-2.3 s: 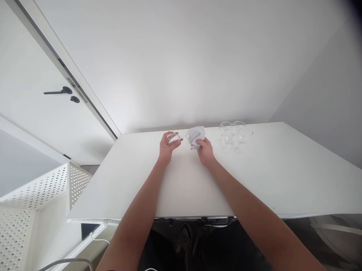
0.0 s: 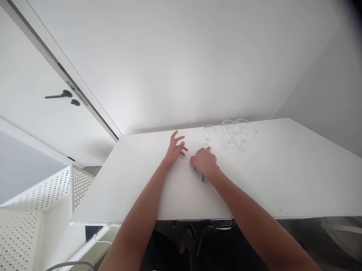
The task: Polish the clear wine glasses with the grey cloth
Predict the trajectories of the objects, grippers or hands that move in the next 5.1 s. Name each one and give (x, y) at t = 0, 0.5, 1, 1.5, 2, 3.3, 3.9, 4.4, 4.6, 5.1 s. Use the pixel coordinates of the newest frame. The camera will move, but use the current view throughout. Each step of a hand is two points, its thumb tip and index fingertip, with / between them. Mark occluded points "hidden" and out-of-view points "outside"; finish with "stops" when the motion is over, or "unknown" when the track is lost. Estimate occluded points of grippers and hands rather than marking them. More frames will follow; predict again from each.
grey cloth: (198, 169) (200, 166) (186, 149) (181, 147) (182, 142) (184, 148) (184, 145) (179, 151) stops
left hand: (185, 142)/(178, 131) (182, 140)/(185, 139) (181, 141)/(187, 141) (177, 140)/(174, 133) (176, 139)/(178, 137) (179, 141)/(181, 137) (170, 138)/(171, 135) (163, 139)/(164, 139) (164, 143)/(164, 143) (167, 143)/(164, 149)
right hand: (194, 157)/(199, 152) (201, 154)/(206, 151) (194, 137)/(189, 141) (189, 147)/(189, 144) (189, 142)/(192, 143) (191, 143)/(187, 137) (195, 142)/(195, 141) (189, 147)/(190, 143) (188, 149)/(190, 146) (187, 155)/(186, 156)

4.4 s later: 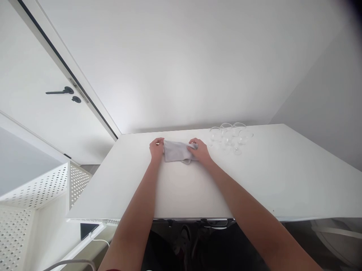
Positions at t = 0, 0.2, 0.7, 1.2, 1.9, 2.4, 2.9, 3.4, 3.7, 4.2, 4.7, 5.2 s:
grey cloth: (178, 151) (178, 152) (176, 150) (179, 150) (184, 149) (179, 150) (172, 148) (171, 148) (175, 146) (181, 146) (179, 147) (176, 147)
left hand: (163, 140)/(164, 139) (164, 143)/(163, 143) (167, 143)/(164, 149) (170, 148)/(162, 147) (174, 153)/(173, 150) (165, 139)/(166, 138) unknown
right hand: (188, 148)/(189, 144) (187, 150)/(189, 147) (186, 156)/(185, 156) (197, 156)/(189, 153) (200, 150)/(195, 150) (198, 144)/(193, 146) (180, 157)/(174, 158) (180, 154)/(181, 158) (194, 148)/(192, 151) (200, 147)/(196, 149) (199, 144)/(194, 144) (197, 143)/(194, 140)

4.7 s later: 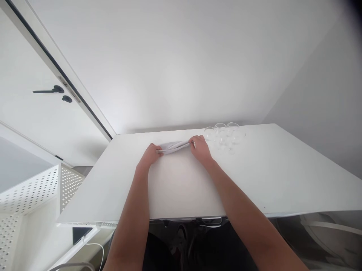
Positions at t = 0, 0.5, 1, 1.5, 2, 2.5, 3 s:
grey cloth: (174, 148) (171, 147) (171, 152) (170, 158) (189, 189) (196, 197) (192, 195)
clear wine glass: (209, 135) (209, 135) (209, 135) (209, 135) (209, 135) (208, 137) (145, 141)
left hand: (162, 152)/(162, 152) (151, 136)/(154, 140) (154, 142)/(153, 147) (166, 141)/(165, 145) (170, 140)/(170, 140) (209, 151)/(208, 148) (153, 150)/(153, 150)

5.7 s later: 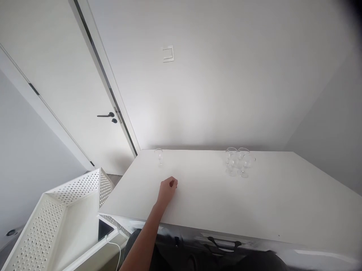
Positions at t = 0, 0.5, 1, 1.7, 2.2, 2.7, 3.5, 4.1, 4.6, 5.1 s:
grey cloth: hidden hidden (226, 230) (235, 211) (241, 205) (243, 203) (224, 203) (219, 219) (222, 214) (219, 208)
clear wine glass: (232, 163) (232, 163) (232, 163) (232, 163) (232, 163) (234, 162) (213, 201) (213, 221) (213, 212) (209, 205)
left hand: (177, 180)/(177, 186) (177, 182)/(177, 186) (177, 182)/(177, 187) (177, 182)/(178, 186) (209, 176)/(208, 178) (242, 168)/(232, 160) (216, 213)/(209, 194) (213, 228)/(210, 223) (214, 218)/(210, 204) (195, 188)/(193, 196)

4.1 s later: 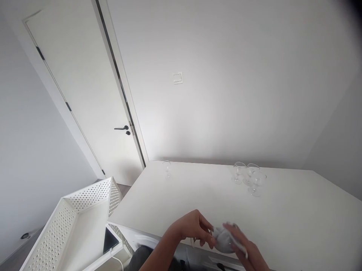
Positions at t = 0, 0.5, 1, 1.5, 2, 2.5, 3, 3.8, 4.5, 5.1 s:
grey cloth: (227, 239) (231, 233) (226, 227) (227, 227) (225, 227) (233, 211) (225, 211) (213, 211) (216, 212) (219, 212)
clear wine glass: (218, 237) (219, 228) (214, 220) (214, 216) (212, 217) (221, 214) (220, 200) (214, 213) (205, 193) (217, 197)
left hand: (220, 247)/(218, 242) (221, 237)/(218, 222) (202, 203)/(200, 211) (200, 201)/(197, 209) (197, 202)/(194, 209) (212, 218)/(211, 233) (214, 211)/(215, 226) (210, 223)/(208, 236) (205, 206)/(211, 217) (207, 211)/(210, 211)
right hand: (231, 242)/(224, 226) (229, 219)/(226, 215) (225, 225)/(224, 215) (225, 220)/(222, 211) (226, 215)/(221, 207) (230, 211)/(230, 197) unknown

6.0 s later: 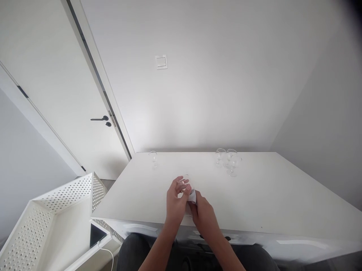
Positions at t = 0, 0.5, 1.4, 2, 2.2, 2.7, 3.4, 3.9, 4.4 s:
grey cloth: (192, 200) (190, 212) (232, 217) (248, 237) (248, 234) (248, 229) stops
clear wine glass: (184, 187) (185, 187) (193, 186) (227, 182) (239, 179) (242, 176) stops
clear wine glass: (221, 157) (221, 157) (221, 157) (221, 157) (221, 157) (221, 157) (223, 157) (216, 162) (181, 167)
clear wine glass: (231, 157) (231, 157) (231, 157) (231, 157) (231, 157) (231, 157) (234, 157) (225, 161) (191, 170)
left hand: (188, 185)/(185, 178) (188, 185)/(187, 179) (199, 187)/(192, 176) (236, 189)/(225, 175) (249, 186)/(236, 171) (235, 161)/(233, 158) (231, 160)/(233, 156) (222, 160)/(225, 158) (188, 164)/(190, 163)
right hand: (190, 200)/(188, 198) (191, 202)/(188, 202) (234, 207)/(228, 202) (242, 206)/(239, 208) (241, 203)/(239, 204) (240, 200)/(238, 201) stops

